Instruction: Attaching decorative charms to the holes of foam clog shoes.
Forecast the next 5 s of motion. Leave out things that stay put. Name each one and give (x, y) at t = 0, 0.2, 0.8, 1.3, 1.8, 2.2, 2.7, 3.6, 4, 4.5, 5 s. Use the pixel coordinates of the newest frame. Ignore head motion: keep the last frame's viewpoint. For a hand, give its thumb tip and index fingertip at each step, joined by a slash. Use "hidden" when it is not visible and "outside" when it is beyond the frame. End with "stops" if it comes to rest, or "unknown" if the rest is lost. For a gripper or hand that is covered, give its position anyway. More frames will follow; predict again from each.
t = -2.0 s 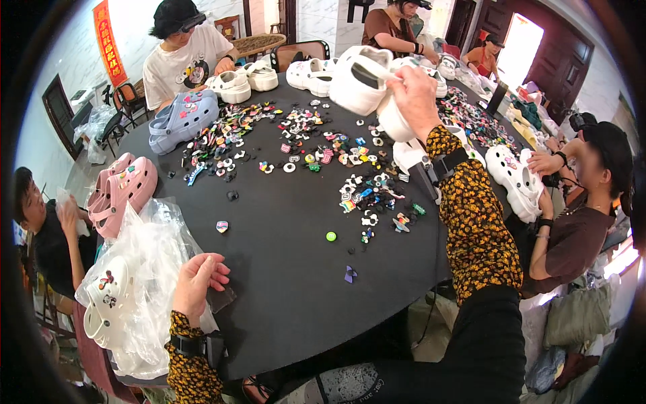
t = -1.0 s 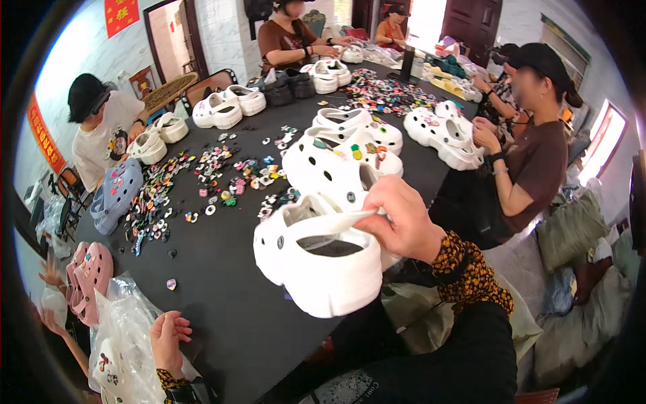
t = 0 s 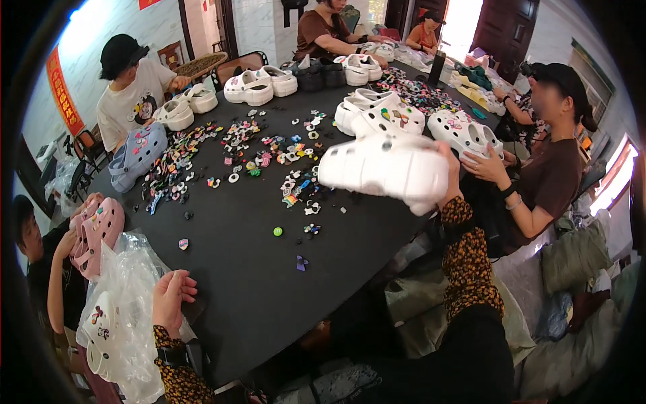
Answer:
pair of white foam clogs: (384, 170) (376, 155) (345, 126) (332, 145) (327, 139) (315, 126) (323, 120) (449, 143) stops
bunch of assorted charms: (303, 190) (303, 190) (303, 190) (303, 190) (303, 190) (303, 190) (303, 190) (313, 184) (277, 186) (287, 186) (287, 186)
left hand: (177, 271)/(186, 273) (177, 270)/(187, 273) (179, 273)/(189, 276) (179, 272)/(188, 274) (181, 271)/(190, 272) (183, 271)/(192, 273) (188, 269)/(198, 272) (193, 266)/(202, 270) (183, 269)/(192, 272) stops
right hand: (423, 156)/(432, 149) (409, 143)/(418, 134) (375, 108)/(380, 101) (379, 140)/(372, 132) (330, 180)/(320, 153) (341, 154)/(327, 132) (349, 142)/(337, 125) (345, 180)/(349, 178) (287, 172)/(282, 155) (351, 205)/(351, 193) (317, 247)/(306, 242)

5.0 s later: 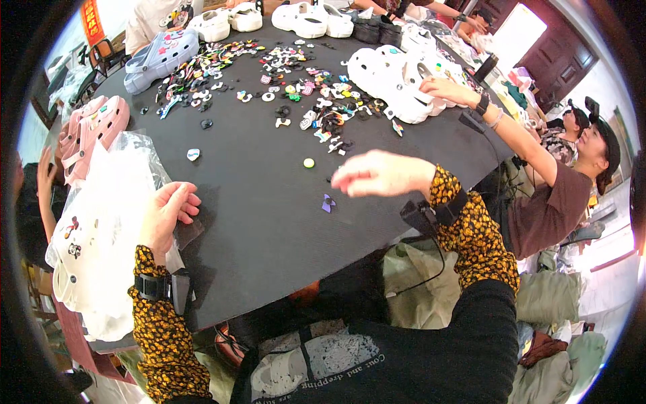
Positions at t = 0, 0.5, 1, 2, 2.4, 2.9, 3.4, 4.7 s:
pink clog with green shirt charm: (99, 134) (99, 134) (99, 134) (99, 134) (99, 134) (99, 134) (99, 134) (182, 89)
pink clog with pastel charms: (79, 122) (79, 122) (79, 122) (79, 122) (79, 122) (79, 122) (79, 122) (182, 55)
bunch of assorted charms: (331, 121) (331, 121) (331, 121) (341, 115) (325, 117) (341, 95) stops
left hand: (185, 185)/(193, 189) (188, 185)/(197, 188) (187, 187)/(196, 190) (192, 186)/(201, 190) (194, 184)/(203, 191) (185, 176)/(195, 181) (138, 78)/(147, 86) (171, 61)/(171, 62)
right hand: (352, 192)/(339, 183) (332, 223)/(316, 213) (394, 124)/(394, 116) (374, 104)/(368, 100) (344, 92)/(338, 89) (333, 54)/(313, 42) (308, 97)/(302, 89) (304, 109)/(294, 105)

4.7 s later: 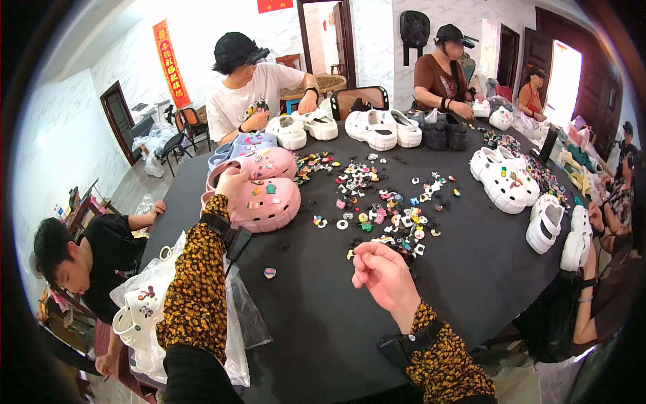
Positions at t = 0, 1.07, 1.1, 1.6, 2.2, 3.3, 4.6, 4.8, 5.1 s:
pink clog with green shirt charm: (257, 204) (319, 294) (320, 294) (320, 295) (325, 301) (321, 305) (322, 300) (326, 297) (323, 302)
pink clog with pastel charms: (256, 167) (313, 234) stops
left hand: (246, 174)/(246, 174) (312, 263)/(311, 252) (312, 262)/(311, 252) (321, 272)/(308, 243) (331, 296)/(325, 264) (329, 299)/(325, 265) (329, 291)/(323, 260) (332, 295)/(325, 262) (328, 297)/(322, 264)
right hand: (365, 255)/(356, 251) (363, 254)/(350, 250) (361, 256)/(349, 251) (360, 256)/(349, 249) (371, 254)/(361, 246) (348, 278)/(343, 272) (372, 256)/(373, 252) (404, 226)/(408, 225) (356, 266)/(357, 253)

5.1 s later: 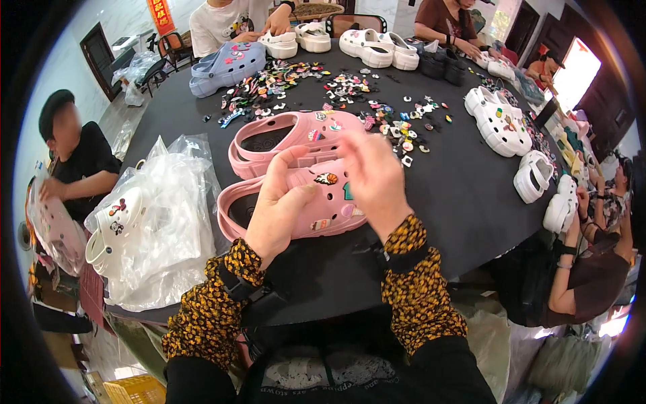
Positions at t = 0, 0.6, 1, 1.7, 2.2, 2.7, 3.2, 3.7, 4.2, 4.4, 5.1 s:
small dark charm: hidden hidden hidden hidden (142, 265) (142, 265) (142, 265) (125, 245) (153, 212) hidden hidden
left hand: (313, 187)/(309, 150) (313, 197)/(310, 150) (308, 195)/(305, 148) (319, 191)/(319, 147) (318, 190)/(316, 147) (317, 185)/(315, 144) (313, 167)/(303, 134) (148, 240)/(139, 243) (150, 214)/(156, 209) (156, 182)/(161, 175) (185, 154)/(178, 163)
right hand: (346, 154)/(348, 138) (312, 159)/(318, 159) (309, 166)/(308, 159) (319, 155)/(321, 154) (313, 156)/(315, 152) (343, 144)/(345, 143) (411, 124)/(411, 124) (398, 127)/(397, 126) (392, 129)/(391, 126) (392, 130)/(390, 129) (400, 123)/(398, 121)

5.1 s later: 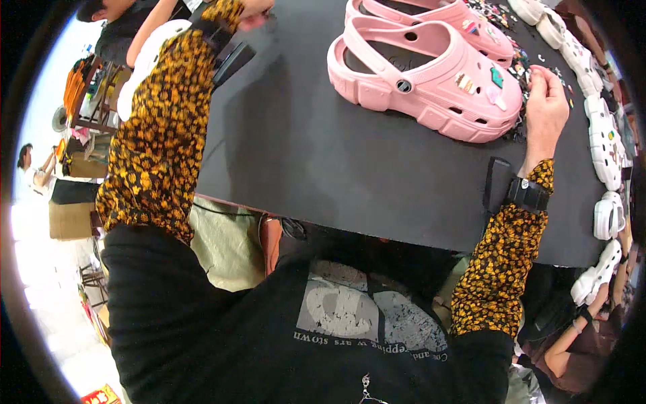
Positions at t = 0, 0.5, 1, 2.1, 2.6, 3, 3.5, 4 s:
crumpled white plastic wrap: hidden hidden (126, 86) (138, 26) outside stops
left hand: (262, 14)/(251, 23) outside (162, 85)/(136, 52) (139, 55)/(149, 38) outside (442, 6)/(433, 18) (445, 28)/(438, 39) (446, 31)/(438, 42)
right hand: (537, 70)/(533, 67) (530, 78)/(525, 76) (522, 69)/(520, 67) (512, 61)/(509, 61) (511, 63)/(511, 61) (515, 68)/(513, 64) (517, 68)/(517, 64) (499, 36)/(492, 22)

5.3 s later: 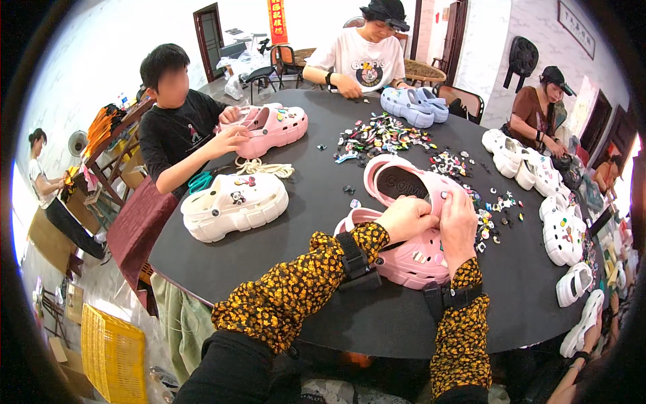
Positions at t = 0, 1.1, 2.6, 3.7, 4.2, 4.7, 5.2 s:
pink clog with pastel charms: (419, 189) (411, 198) (422, 201) (425, 201) (421, 200) stops
left hand: (434, 222)/(425, 219) (430, 215)/(426, 217) (421, 211)/(420, 218) (418, 199)/(415, 206) (423, 197)/(424, 206) (422, 196)/(423, 204) (421, 192)/(422, 201)
right hand: (448, 198)/(452, 182) (444, 218)/(446, 194) (474, 209)/(472, 203) (439, 215)/(441, 203) (429, 213)/(431, 208) (429, 214)/(427, 208) (448, 206)/(451, 204)

